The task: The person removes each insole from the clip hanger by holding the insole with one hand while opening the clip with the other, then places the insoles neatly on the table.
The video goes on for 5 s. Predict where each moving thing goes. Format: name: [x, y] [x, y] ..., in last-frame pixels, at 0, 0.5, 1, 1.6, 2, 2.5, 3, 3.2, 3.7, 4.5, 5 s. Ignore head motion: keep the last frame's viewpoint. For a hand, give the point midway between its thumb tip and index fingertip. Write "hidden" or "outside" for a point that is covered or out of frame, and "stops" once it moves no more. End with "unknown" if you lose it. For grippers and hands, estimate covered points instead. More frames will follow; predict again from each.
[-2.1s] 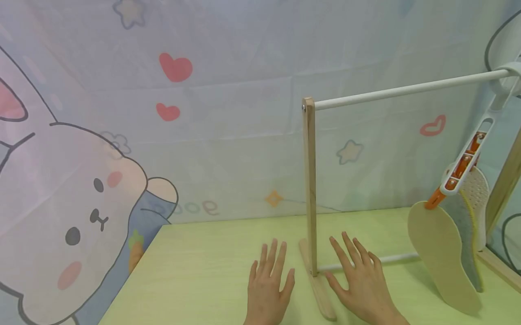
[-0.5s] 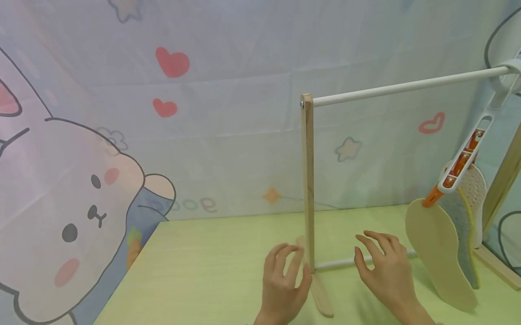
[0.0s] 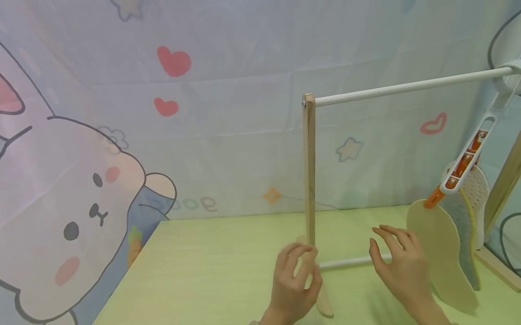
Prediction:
left hand: [310, 253] [323, 253] [335, 248] [346, 244] [346, 238] [350, 230] [363, 227] [369, 225] [380, 224] [395, 231] [397, 232]
right hand: [365, 230] [383, 220] [411, 211] [431, 205] [432, 200] [429, 199] [434, 198] [437, 198] [439, 196] [436, 193] [434, 193]

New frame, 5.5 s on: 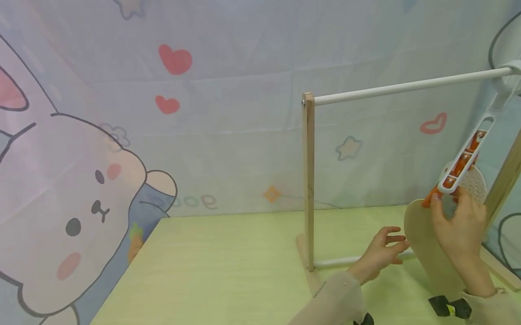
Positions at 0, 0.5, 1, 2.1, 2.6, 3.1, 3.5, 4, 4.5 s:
white hanger with orange clips: [492, 114] [492, 114] [489, 114] [486, 114] stops

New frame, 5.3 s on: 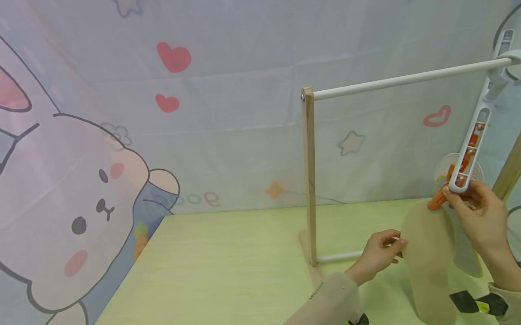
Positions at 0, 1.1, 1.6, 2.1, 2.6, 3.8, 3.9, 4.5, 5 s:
beige insole: [429, 258] [429, 262] [421, 263] [412, 259] [401, 252] [382, 249] [379, 250] [367, 248] [360, 248]
left hand: [397, 236] [398, 240] [391, 237] [383, 233] [376, 229] [359, 230] [357, 231] [345, 231] [339, 231]

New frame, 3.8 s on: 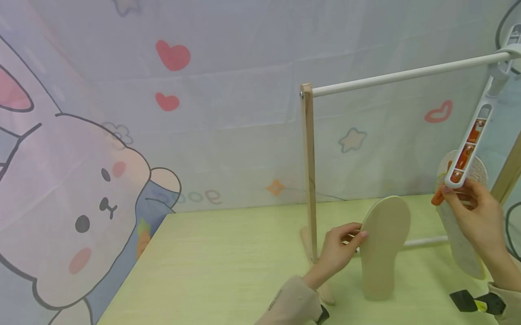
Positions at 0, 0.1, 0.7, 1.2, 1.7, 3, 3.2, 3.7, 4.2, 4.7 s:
beige insole: [383, 246] [380, 247] [367, 246] [361, 245] [352, 242] [326, 235] [323, 236] [307, 232] [292, 229] [281, 236]
left hand: [360, 227] [358, 228] [345, 229] [339, 228] [331, 228] [306, 219] [303, 220] [289, 217] [276, 215] [266, 217]
right hand: [430, 186] [430, 186] [435, 190] [431, 190] [433, 191] [429, 196] stops

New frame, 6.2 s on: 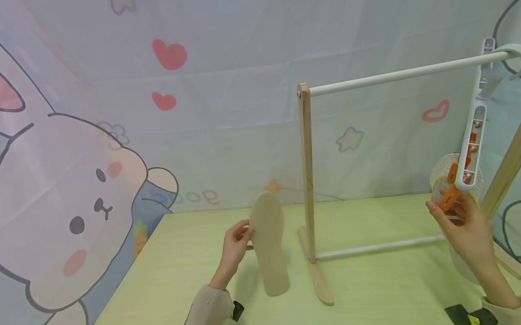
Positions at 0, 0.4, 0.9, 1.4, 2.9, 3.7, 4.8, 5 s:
beige insole: [269, 243] [269, 242] [268, 246] [269, 256] [271, 267] [270, 273] stops
left hand: [255, 221] [254, 220] [253, 220] [255, 228] [253, 239] [250, 238] [249, 233] [251, 229]

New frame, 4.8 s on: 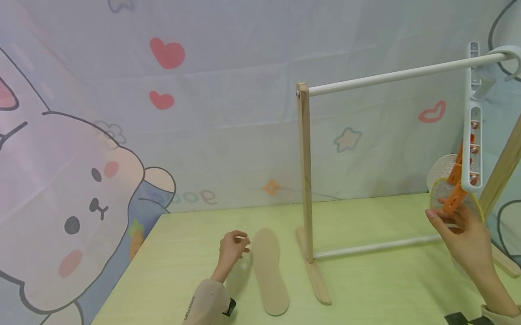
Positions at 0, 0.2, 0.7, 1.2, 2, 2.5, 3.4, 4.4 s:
left hand: [247, 233] [249, 229] [258, 225] [268, 221] [285, 219] [297, 212] [319, 208] [324, 214]
right hand: [419, 205] [419, 205] [426, 208] [433, 203] [453, 196] [463, 187] [468, 175] unknown

